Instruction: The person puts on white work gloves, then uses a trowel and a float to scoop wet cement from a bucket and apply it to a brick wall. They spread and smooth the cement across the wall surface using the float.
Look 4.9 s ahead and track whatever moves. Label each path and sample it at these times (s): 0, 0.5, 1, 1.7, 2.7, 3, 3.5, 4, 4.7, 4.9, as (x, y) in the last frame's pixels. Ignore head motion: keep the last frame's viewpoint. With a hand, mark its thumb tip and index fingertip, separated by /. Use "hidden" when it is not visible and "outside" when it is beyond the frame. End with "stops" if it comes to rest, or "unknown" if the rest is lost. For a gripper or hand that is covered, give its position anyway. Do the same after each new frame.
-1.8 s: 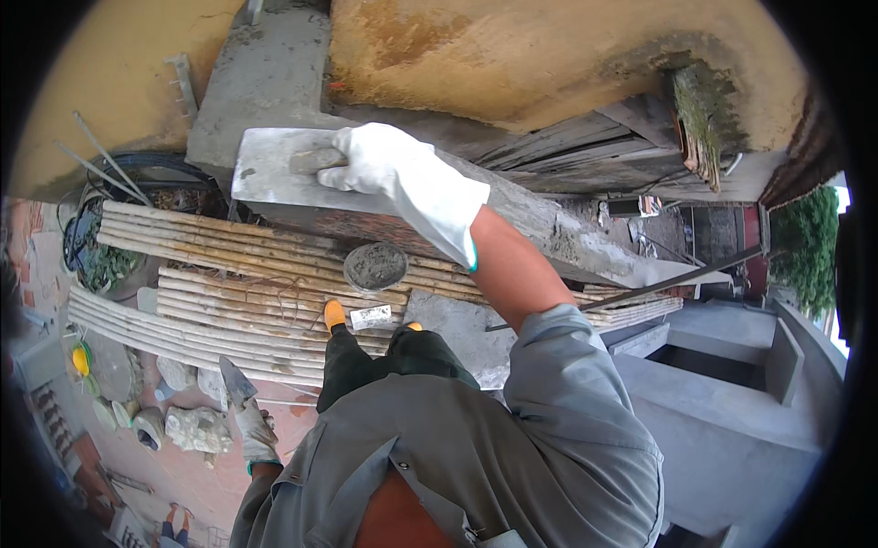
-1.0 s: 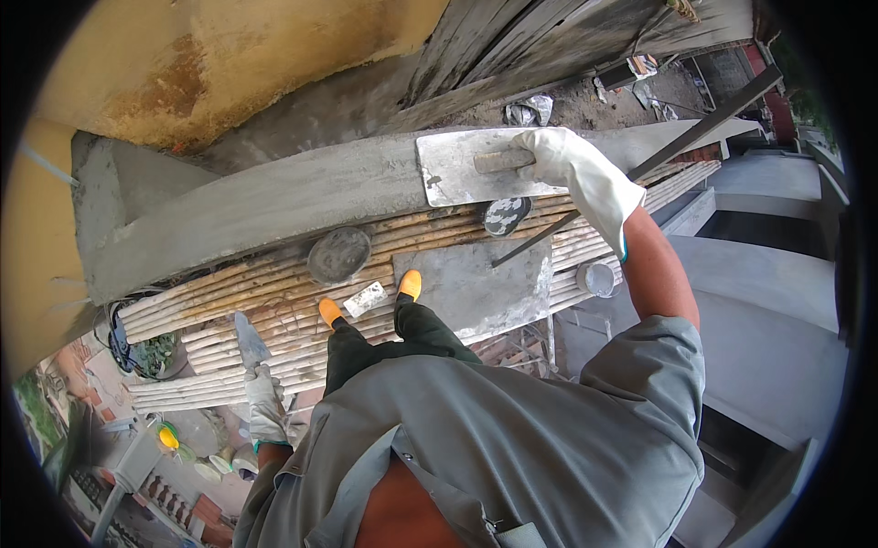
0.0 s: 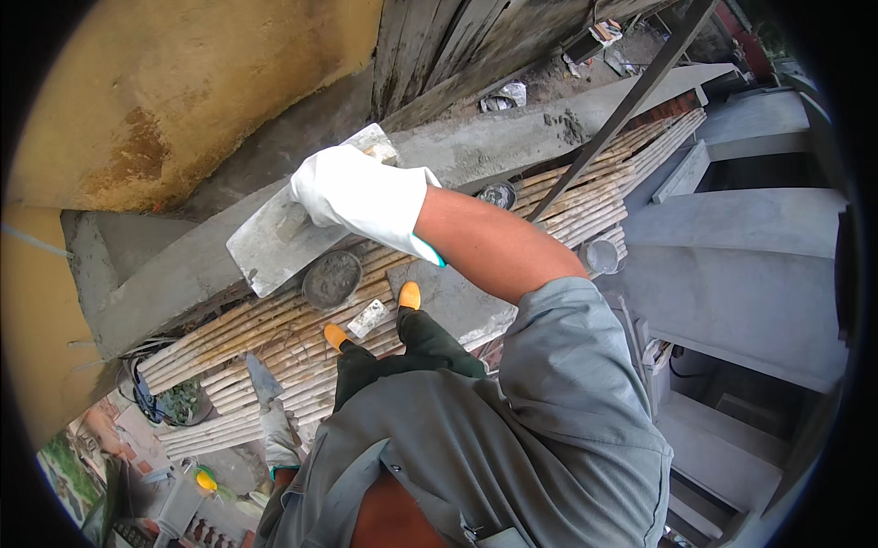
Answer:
rectangular plastering float with handle: (305, 214) (499, 162) (598, 270) (576, 256) (542, 262) (517, 266) (491, 291) (431, 327) (412, 337) (444, 332)
pointed trowel with wooden handle: (265, 385) (316, 327) (450, 154) (538, 143) (379, 191) (212, 276) (152, 330) (290, 295) (322, 284) (315, 291)
left hand: (276, 398)/(275, 399) (309, 363)/(311, 355) (448, 181)/(441, 188) (542, 148)/(534, 159) (380, 232)/(380, 235) (218, 313)/(223, 308) (158, 355)/(170, 349) (271, 374)/(264, 340) (324, 312)/(318, 305) (327, 306)/(320, 300)
right hand: (323, 206)/(320, 201) (529, 176)/(516, 151) (591, 279)/(591, 279) (570, 259)/(570, 264) (544, 258)/(548, 266) (525, 253)/(529, 259) (504, 279)/(506, 280) (442, 322)/(456, 316) (416, 343)/(427, 337) (444, 337)/(451, 338)

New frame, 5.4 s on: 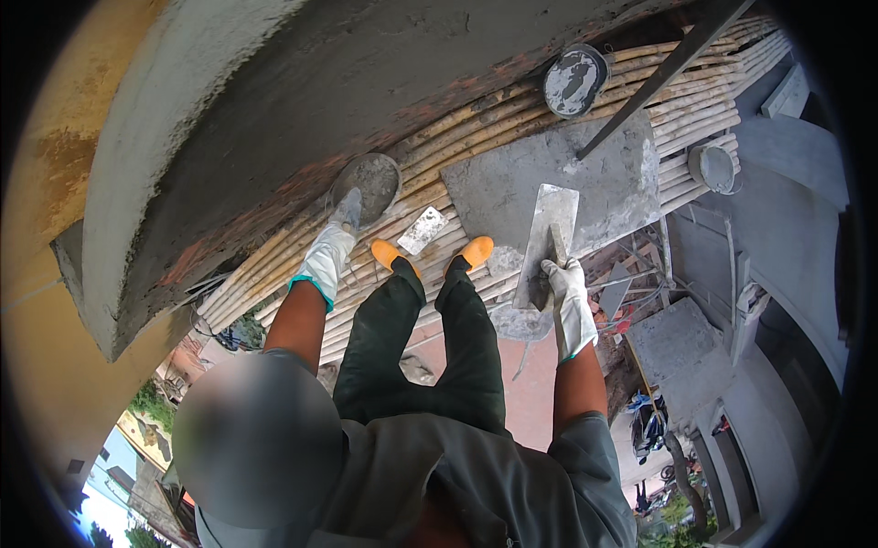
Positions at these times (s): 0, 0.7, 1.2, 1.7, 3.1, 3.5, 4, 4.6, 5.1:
rectangular plastering float with handle: (547, 247) (538, 235) (527, 234) (519, 239) hidden (514, 238) stops
pointed trowel with wooden handle: (347, 211) (346, 198) (363, 200) stops
white cement-stained foam block: (423, 230) (423, 230) (423, 230) (423, 231) (514, 258) (457, 278) (101, 363) (110, 295) (101, 278)
left hand: (356, 225)/(348, 217) (347, 221)/(341, 208) (420, 231)/(405, 215) (429, 228)/(410, 216) (510, 302)/(487, 239) (467, 331)/(423, 240) (120, 357)/(99, 353) (133, 309)/(107, 295) (123, 294)/(97, 274)
right hand: (542, 263)/(548, 260) (534, 245)/(540, 245) (521, 245)/(525, 245) (510, 250)/(514, 251) (530, 258)/(525, 238) (556, 252)/(525, 235) (535, 249)/(527, 239) (456, 275)/(461, 275) (470, 288)/(473, 287)

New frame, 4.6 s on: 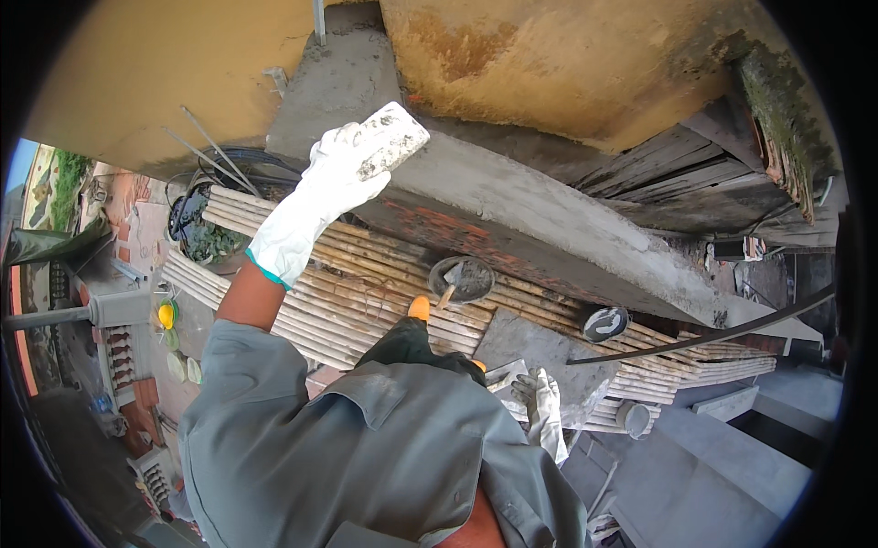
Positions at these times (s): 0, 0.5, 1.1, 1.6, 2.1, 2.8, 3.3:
white cement-stained foam block: (383, 144) (416, 138) (406, 134) (467, 161) (527, 196) (488, 184) (585, 234)
left hand: (368, 173)/(362, 130) (399, 165)/(397, 120) (393, 172)/(405, 126) (439, 191)/(462, 144) (493, 225)/(506, 164) (459, 212)/(482, 160) (547, 245)/(576, 222)
right hand: (542, 369)/(535, 371) (539, 380)/(533, 381) (531, 387)/(526, 387) (523, 396)/(518, 396) (517, 395)/(512, 396) (520, 403)/(514, 405) (513, 418)/(506, 419)

